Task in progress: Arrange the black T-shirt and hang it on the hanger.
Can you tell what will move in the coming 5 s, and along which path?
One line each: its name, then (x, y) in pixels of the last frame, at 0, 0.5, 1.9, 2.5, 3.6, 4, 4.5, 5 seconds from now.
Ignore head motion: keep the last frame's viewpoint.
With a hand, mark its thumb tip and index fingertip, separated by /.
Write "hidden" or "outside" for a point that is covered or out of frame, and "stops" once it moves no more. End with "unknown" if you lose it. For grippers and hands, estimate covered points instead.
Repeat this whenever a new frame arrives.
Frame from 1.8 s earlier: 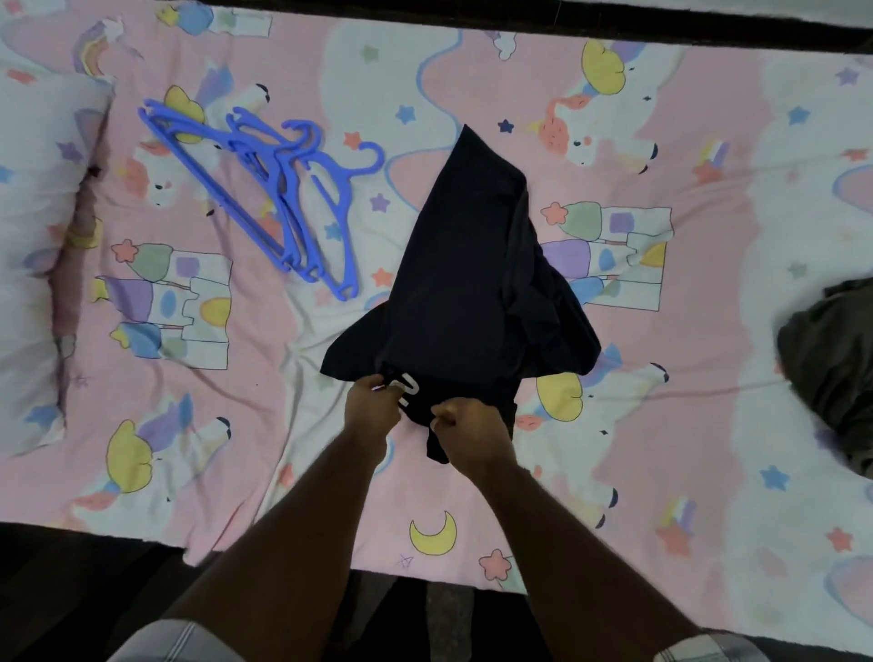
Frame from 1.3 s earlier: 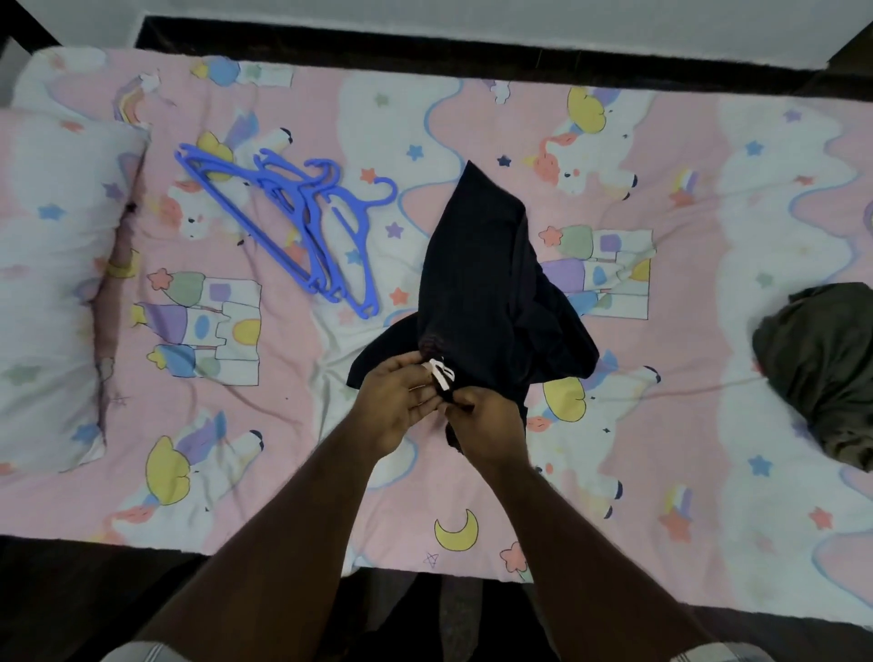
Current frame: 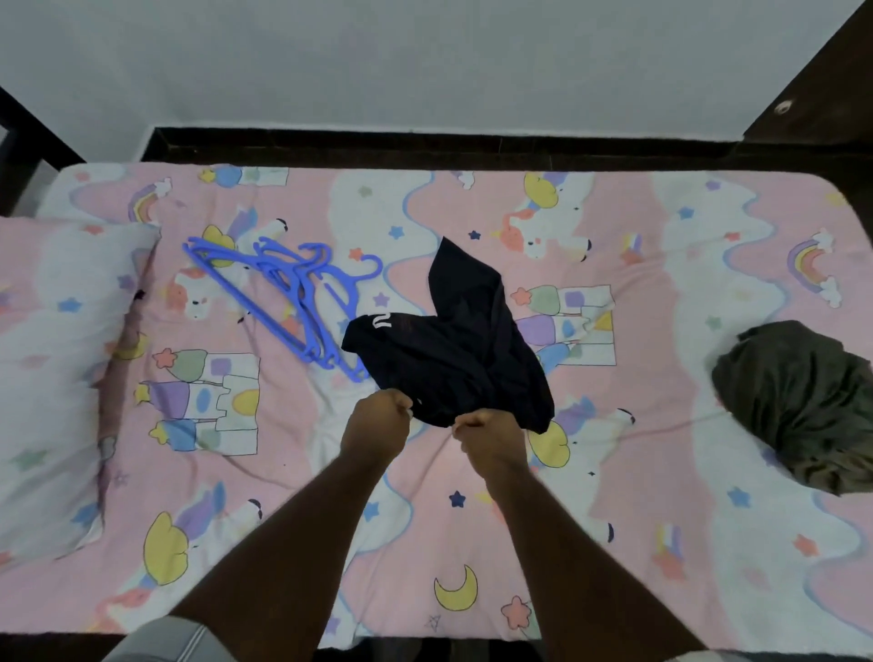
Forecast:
black NASA T-shirt: (457, 352) (455, 347) (570, 310) (650, 330) (626, 289) (588, 309) (596, 325) (667, 390)
left hand: (403, 409)/(408, 403) (433, 407)/(437, 402) outside unknown
right hand: (453, 432)/(451, 431) (453, 426)/(451, 423) (614, 224)/(617, 206) (757, 164)/(742, 156) unknown

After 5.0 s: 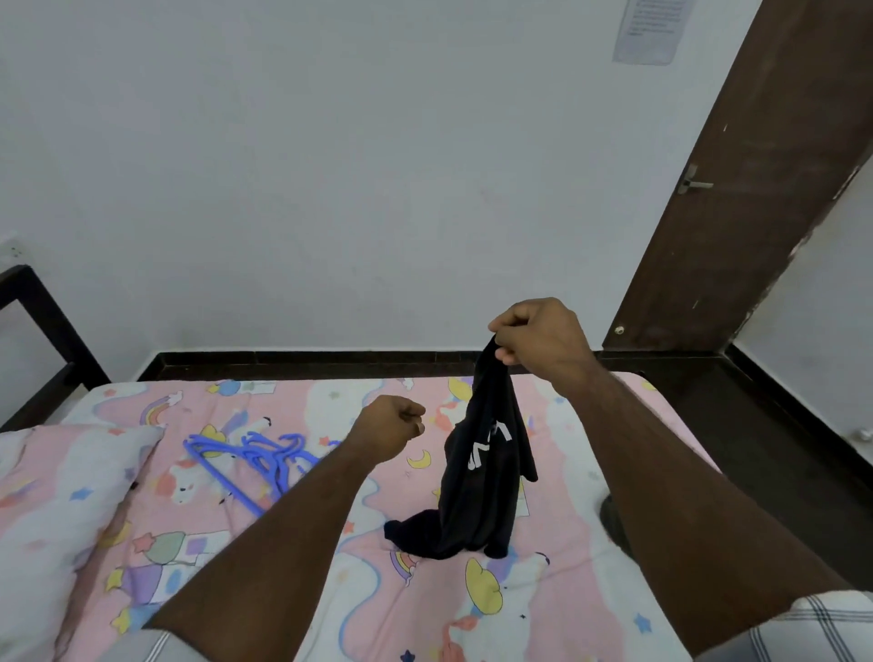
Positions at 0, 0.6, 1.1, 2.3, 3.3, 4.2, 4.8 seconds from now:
black NASA T-shirt: (480, 471) (448, 472) (452, 464) (407, 465) (380, 475) (410, 385) (414, 502)
left hand: (416, 426)/(420, 413) (420, 439)/(423, 414) (433, 430)/(432, 433) (413, 344)/(422, 347) (349, 344)/(351, 340) (292, 256)/(302, 251) (349, 458)/(355, 457)
right hand: (512, 335)/(496, 334) (496, 353)/(481, 341) (509, 331)/(491, 326) (441, 431)/(427, 399) (409, 440)/(402, 430) (501, 278)/(501, 258) (502, 469)/(500, 463)

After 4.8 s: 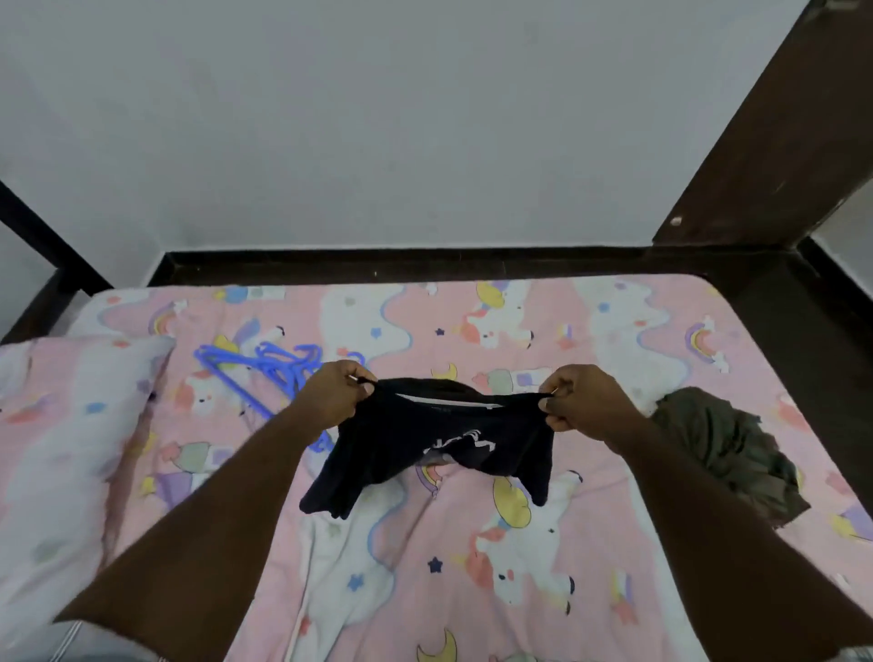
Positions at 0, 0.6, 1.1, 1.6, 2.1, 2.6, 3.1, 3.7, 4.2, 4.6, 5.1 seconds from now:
black NASA T-shirt: (443, 437) (451, 428) (441, 424) (441, 424) (441, 424) (441, 424) (441, 424) (435, 432) (432, 431) (438, 418) (445, 422)
blue plastic hanger: (270, 375) (270, 375) (270, 375) (270, 375) (277, 370) (352, 331) (409, 366) (384, 347) (385, 352) (412, 357) (457, 374)
left hand: (366, 392)/(373, 392) (400, 387)/(386, 369) (370, 438)/(362, 426) (294, 436)/(297, 435) (309, 428)/(312, 427) (374, 405)/(375, 403) (413, 337)/(416, 330) (389, 319)/(393, 319) (391, 321)/(394, 323) (411, 328)/(419, 331) (445, 346)/(447, 344)
right hand: (550, 408)/(548, 401) (495, 388)/(500, 372) (428, 441)/(425, 433) (323, 436)/(326, 432) (326, 397)/(328, 405) (391, 394)/(386, 392) (481, 399)/(468, 394) (472, 386)/(479, 385) (475, 387)/(469, 386) (473, 375)/(467, 371) (480, 374)/(473, 371)

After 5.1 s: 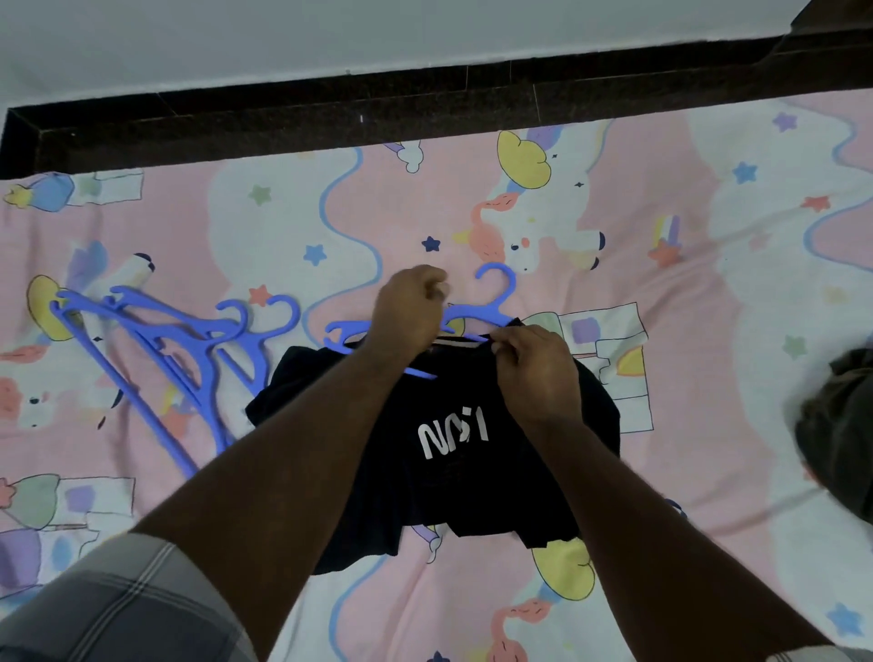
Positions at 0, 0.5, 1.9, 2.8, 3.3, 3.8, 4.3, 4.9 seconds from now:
black NASA T-shirt: (443, 444) (437, 442) (447, 438) (441, 440) (438, 446) (425, 464) hidden hidden
blue plastic hanger: (464, 325) (466, 333) (528, 328) (489, 338) (457, 332) (438, 283) hidden hidden
left hand: (437, 288)/(442, 278) (337, 319)/(340, 311) (362, 320)/(376, 319) (355, 332)/(362, 318) (382, 347)/(390, 336) (309, 294)/(328, 277) unknown
right hand: (509, 344)/(494, 334) (421, 316)/(411, 299) (478, 296)/(463, 284) (516, 304)/(537, 295) (476, 267)/(469, 272) (465, 167)/(450, 160) unknown

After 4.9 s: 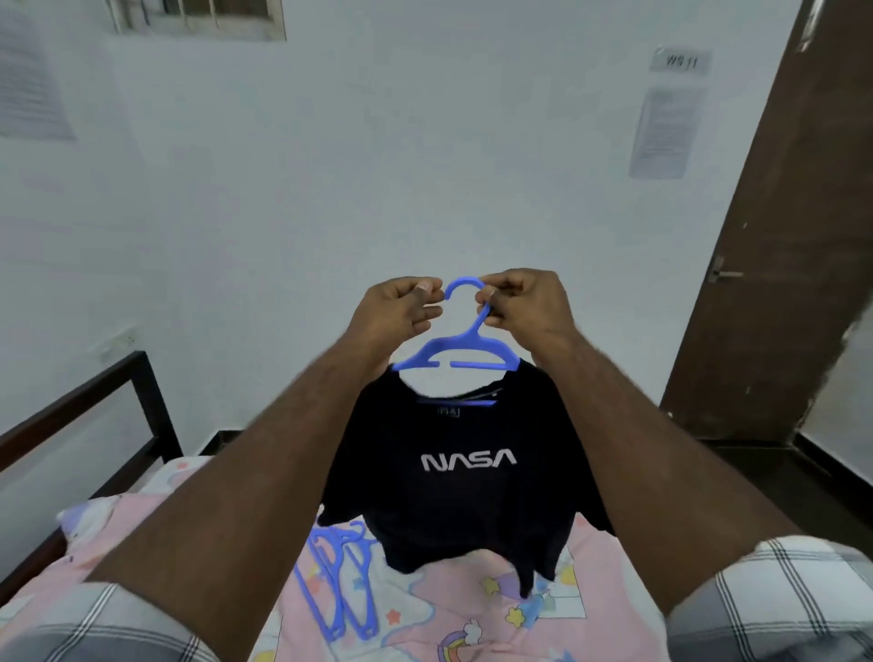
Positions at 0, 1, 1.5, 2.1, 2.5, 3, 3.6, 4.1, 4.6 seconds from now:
black NASA T-shirt: (464, 478) (478, 512) (474, 488) (500, 523) (500, 525) (492, 515) (490, 512) (500, 515) (471, 492)
blue plastic hanger: (461, 352) (445, 333) (437, 328) (477, 368) (503, 352) (513, 342) (502, 355) (498, 360) (458, 330)
left hand: (426, 284)/(440, 286) (435, 246)/(450, 257) (418, 245)/(433, 251) (470, 277)/(465, 284) (345, 360)/(348, 357) (320, 385)/(332, 385) (323, 378)/(335, 381) (393, 381)/(407, 374) (361, 358)/(374, 357)
right hand: (483, 294)/(477, 291) (595, 385)/(588, 372) (589, 342)/(578, 329) (475, 290)/(462, 281) (509, 274)/(500, 262) (534, 265)/(523, 251) (521, 282)/(508, 270) (502, 286)/(495, 274) (551, 305)/(545, 296)

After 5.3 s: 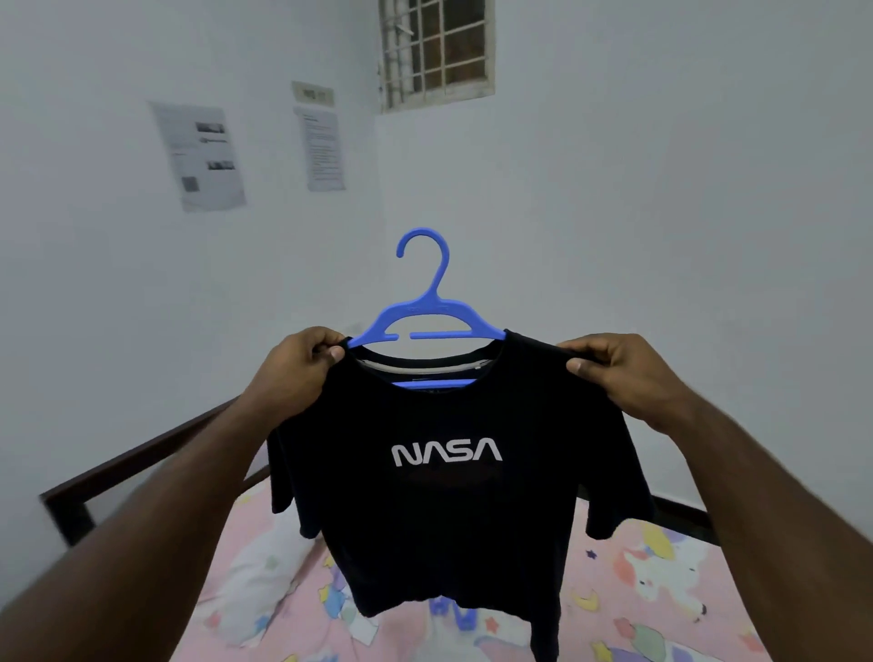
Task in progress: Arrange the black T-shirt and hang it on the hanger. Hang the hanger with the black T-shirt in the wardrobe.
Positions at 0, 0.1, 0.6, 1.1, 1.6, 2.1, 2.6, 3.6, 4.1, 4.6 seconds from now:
black NASA T-shirt: (447, 478) (421, 483) (249, 543) outside outside hidden hidden hidden hidden hidden
blue plastic hanger: (428, 319) (401, 317) (223, 338) (78, 346) outside hidden hidden hidden hidden hidden
left hand: (337, 346)/(349, 352) (305, 347)/(319, 352) (88, 392)/(106, 395) outside outside unknown
right hand: (573, 365)/(553, 356) (547, 361)/(527, 353) (411, 371)/(390, 363) (312, 399)/(324, 367) (301, 399)/(273, 378) (40, 580)/outside unknown

